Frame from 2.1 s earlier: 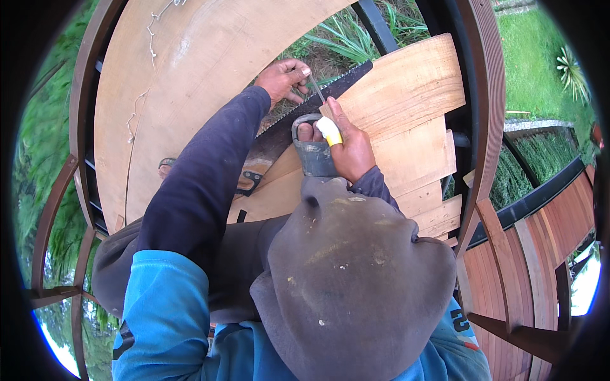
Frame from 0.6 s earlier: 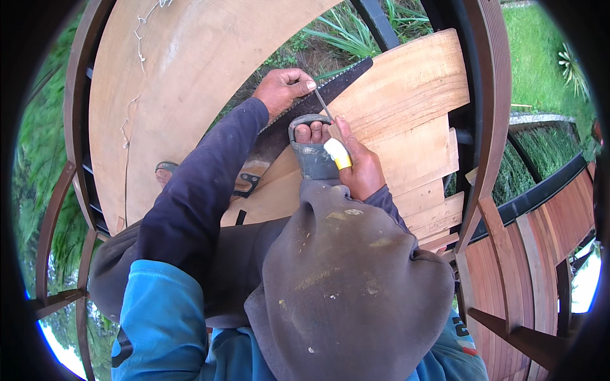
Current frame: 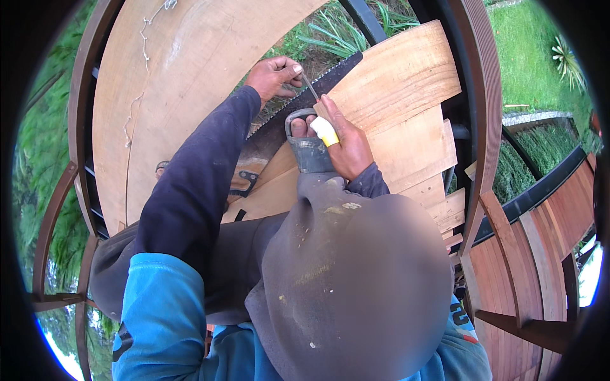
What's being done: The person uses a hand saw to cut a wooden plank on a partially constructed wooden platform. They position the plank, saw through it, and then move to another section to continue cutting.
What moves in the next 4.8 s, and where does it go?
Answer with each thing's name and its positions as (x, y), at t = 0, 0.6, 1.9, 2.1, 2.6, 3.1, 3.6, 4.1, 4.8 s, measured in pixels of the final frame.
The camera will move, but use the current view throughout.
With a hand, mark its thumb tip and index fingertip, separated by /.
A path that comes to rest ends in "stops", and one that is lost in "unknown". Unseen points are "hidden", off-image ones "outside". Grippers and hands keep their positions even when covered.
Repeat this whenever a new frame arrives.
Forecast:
metal file with wooden handle: (318, 101) (326, 110) (325, 92) (324, 98) (336, 110) (326, 98) (324, 100) (333, 109) (334, 110)
left hand: (299, 66)/(300, 72) (306, 76)/(307, 80) (307, 59)/(308, 65) (307, 69)/(307, 74) (319, 77)/(317, 79) (311, 66)/(311, 72) (307, 66)/(308, 72) (315, 75)/(315, 77) (318, 74)/(316, 78)
right hand: (328, 136)/(325, 98) (338, 148)/(337, 108) (334, 125)/(331, 89) (336, 137)/(335, 102) (345, 143)/(344, 110) (340, 137)/(335, 98) (333, 138)/(333, 102) (340, 142)/(342, 111) (342, 141)/(340, 109)

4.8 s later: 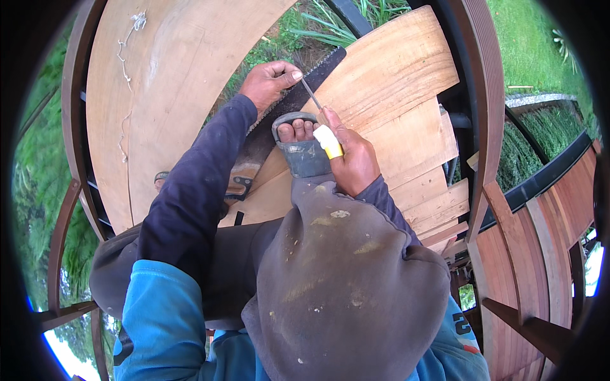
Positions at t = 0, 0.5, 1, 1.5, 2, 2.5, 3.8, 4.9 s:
metal file with wooden handle: (320, 108) (312, 93) (311, 97) (321, 104) (317, 97) (308, 85) (311, 90) (327, 102)
left hand: (301, 72)/(300, 75) (290, 59)/(291, 64) (287, 62)/(290, 67) (302, 68)/(302, 72) (299, 65)/(298, 70) (288, 52)/(290, 58) (291, 55)/(293, 62) (305, 66)/(305, 70)
right hand: (331, 140)/(326, 107) (327, 128)/(319, 90) (323, 133)/(320, 99) (330, 136)/(330, 104) (333, 138)/(324, 98) (323, 120)/(316, 82) (322, 120)/(317, 82) (336, 133)/(336, 99)

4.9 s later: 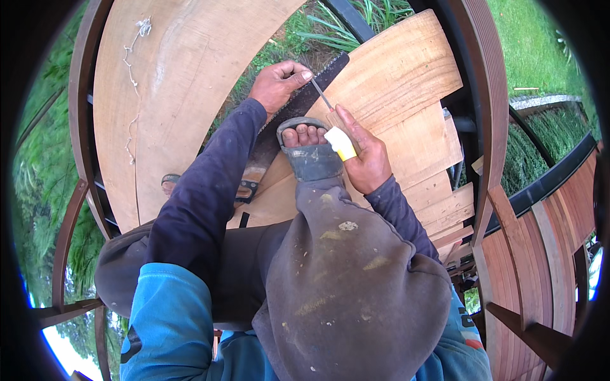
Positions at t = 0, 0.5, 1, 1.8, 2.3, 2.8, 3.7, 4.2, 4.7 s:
metal file with wooden handle: (332, 110) (317, 90) (322, 107) (331, 112) (318, 91) (338, 111) (358, 98) (343, 106) (343, 100)
hand saw with dark blade: (269, 139) (269, 139) (269, 139) (269, 139) (269, 139) (269, 139) (263, 151) stops
left hand: (310, 73)/(310, 77) (297, 59)/(299, 65) (299, 72)/(301, 76) (310, 76)/(309, 80) (299, 62)/(300, 66) (291, 63)/(295, 70) (289, 106)/(278, 102) (285, 116)/(277, 111) (281, 114)/(275, 110)
right hand: (341, 141)/(340, 107) (332, 125)/(324, 85) (334, 144)/(332, 103) (339, 148)/(338, 109) (331, 132)/(325, 92) (339, 144)/(347, 106) (356, 131)/(371, 97) (343, 136)/(355, 103) (344, 132)/(354, 97)

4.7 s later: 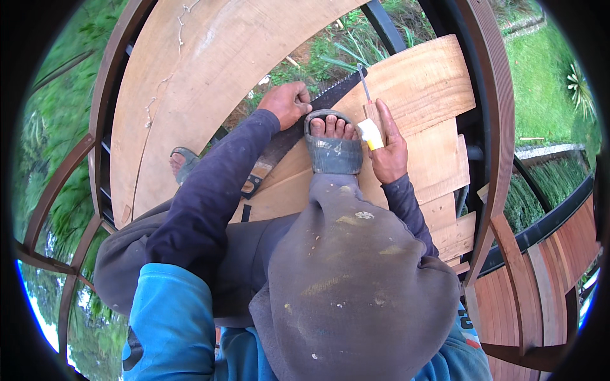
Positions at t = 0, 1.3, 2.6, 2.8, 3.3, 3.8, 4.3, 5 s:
metal file with wooden handle: (370, 102) (349, 110) (348, 106) (343, 102) (345, 112) (351, 122) (345, 108) (345, 117)
hand saw with dark blade: (285, 140) (292, 126) stops
left hand: (309, 108)/(303, 104) (331, 78)/(332, 83) (332, 77)/(331, 83) (328, 75)/(328, 80) (327, 80)/(329, 86) (336, 88)/(336, 92) (331, 75)/(330, 82) (329, 81)/(330, 85)
right hand: (366, 132)/(380, 101) (354, 137)/(357, 106) (356, 142)/(355, 104) (350, 135)/(350, 97) (351, 142)/(353, 109) (359, 153)/(360, 118) (350, 138)/(350, 102) (350, 150)/(352, 113)

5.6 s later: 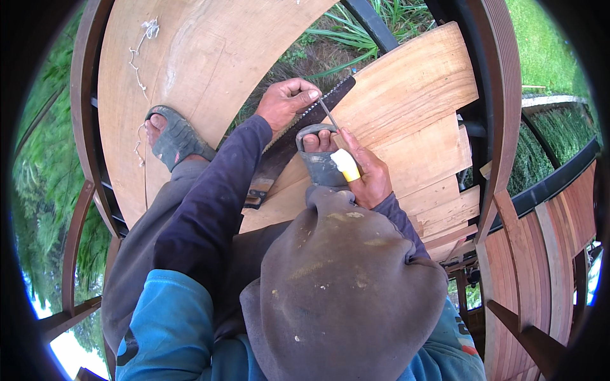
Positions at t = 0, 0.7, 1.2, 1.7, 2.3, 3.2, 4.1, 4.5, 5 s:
metal file with wooden handle: (338, 130) (336, 126) (329, 117) (339, 131) (328, 112) (342, 126) (332, 104) (337, 116) (347, 125)
left hand: (317, 92)/(318, 94) (314, 86)/(315, 90) (307, 81)/(309, 84) (317, 94)/(318, 96) (306, 76)/(308, 80) (319, 87)/(320, 90) (312, 69)/(314, 74) (313, 81)/(315, 84) (325, 89)/(324, 91)
right hand: (347, 164)/(344, 131) (343, 155)/(339, 119) (337, 149)/(337, 115) (350, 164)/(346, 130) (338, 145)/(334, 108) (351, 160)/(350, 124) (341, 138)/(338, 101) (345, 154)/(343, 116) (354, 161)/(352, 126)

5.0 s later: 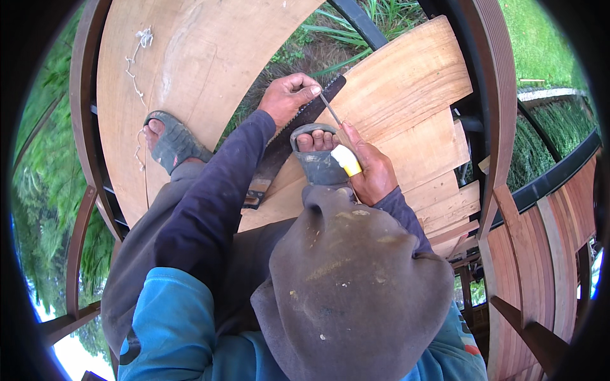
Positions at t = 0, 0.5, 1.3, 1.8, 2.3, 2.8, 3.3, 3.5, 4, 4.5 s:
metal file with wooden handle: (340, 124) (336, 114) (335, 121) (342, 122) (328, 99) (332, 112) (344, 120) (334, 108) (331, 107) (345, 118)
left hand: (318, 89)/(317, 91) (313, 80)/(312, 84) (312, 85)/(312, 88) (320, 85)/(319, 88) (307, 64)/(308, 68) (307, 77)/(309, 81) (321, 83)/(321, 87) (312, 75)/(313, 79) (304, 74)/(307, 78) (321, 81)/(321, 85)
right hand: (348, 159)/(345, 124) (345, 149)/(341, 113) (346, 157)/(342, 120) (350, 152)/(350, 120) (341, 132)/(332, 95) (344, 146)/(338, 112) (351, 153)/(349, 118) (349, 147)/(340, 108) (343, 145)/(340, 106) (355, 150)/(353, 118)

